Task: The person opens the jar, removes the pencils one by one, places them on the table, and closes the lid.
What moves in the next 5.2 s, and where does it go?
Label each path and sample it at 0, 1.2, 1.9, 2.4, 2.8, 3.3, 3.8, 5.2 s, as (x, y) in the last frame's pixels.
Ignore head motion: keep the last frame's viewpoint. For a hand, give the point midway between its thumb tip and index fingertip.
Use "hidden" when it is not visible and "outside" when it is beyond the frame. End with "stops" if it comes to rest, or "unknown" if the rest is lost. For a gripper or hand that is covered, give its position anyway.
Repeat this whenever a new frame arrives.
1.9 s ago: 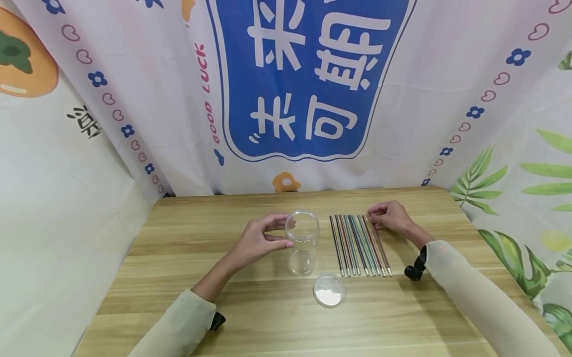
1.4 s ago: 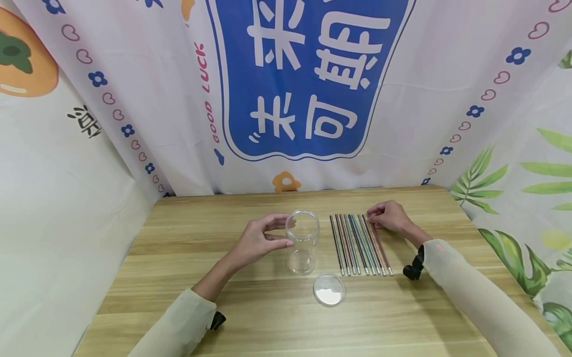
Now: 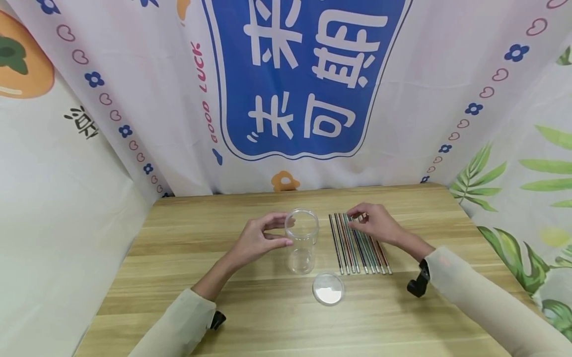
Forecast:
clear round plastic lid: (328, 289) (329, 288) (328, 287) (335, 272) (343, 252) (346, 226) (330, 217) (302, 222)
right hand: (339, 220) (321, 284) (320, 287) (326, 272) (336, 252) (340, 228) (324, 217) (295, 224)

